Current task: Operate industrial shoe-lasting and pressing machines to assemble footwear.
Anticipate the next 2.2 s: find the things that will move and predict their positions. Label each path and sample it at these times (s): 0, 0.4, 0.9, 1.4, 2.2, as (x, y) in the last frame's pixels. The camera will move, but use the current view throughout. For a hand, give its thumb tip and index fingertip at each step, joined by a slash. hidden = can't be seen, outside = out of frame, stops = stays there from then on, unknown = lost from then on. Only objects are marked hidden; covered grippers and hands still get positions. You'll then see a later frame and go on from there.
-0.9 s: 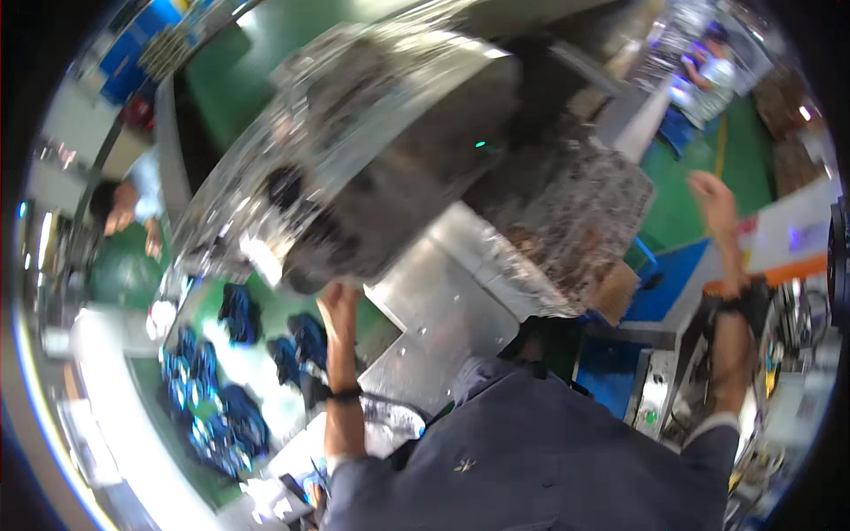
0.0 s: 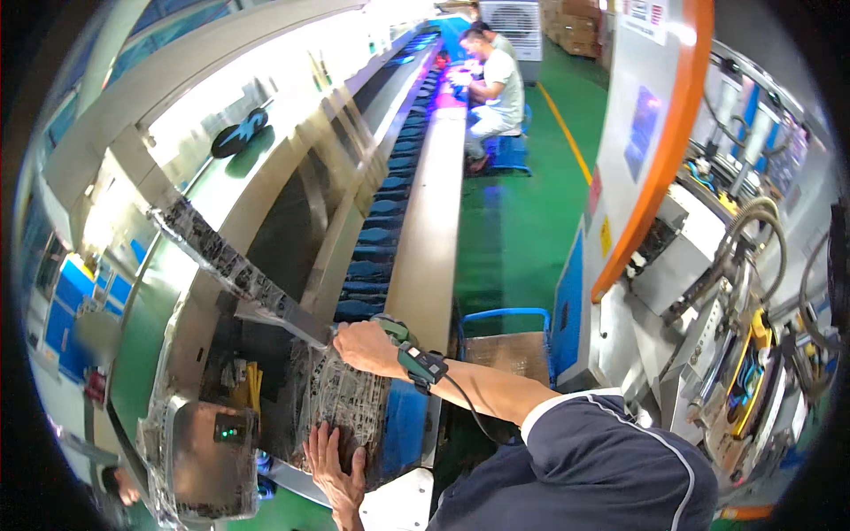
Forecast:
left hand: (360, 449)/(335, 431) (367, 432)/(340, 418) (358, 433)/(334, 422) stops
right hand: (341, 342)/(353, 344) (343, 335)/(351, 325) (339, 338)/(341, 315) (342, 339)/(343, 316) (341, 327)/(341, 305)

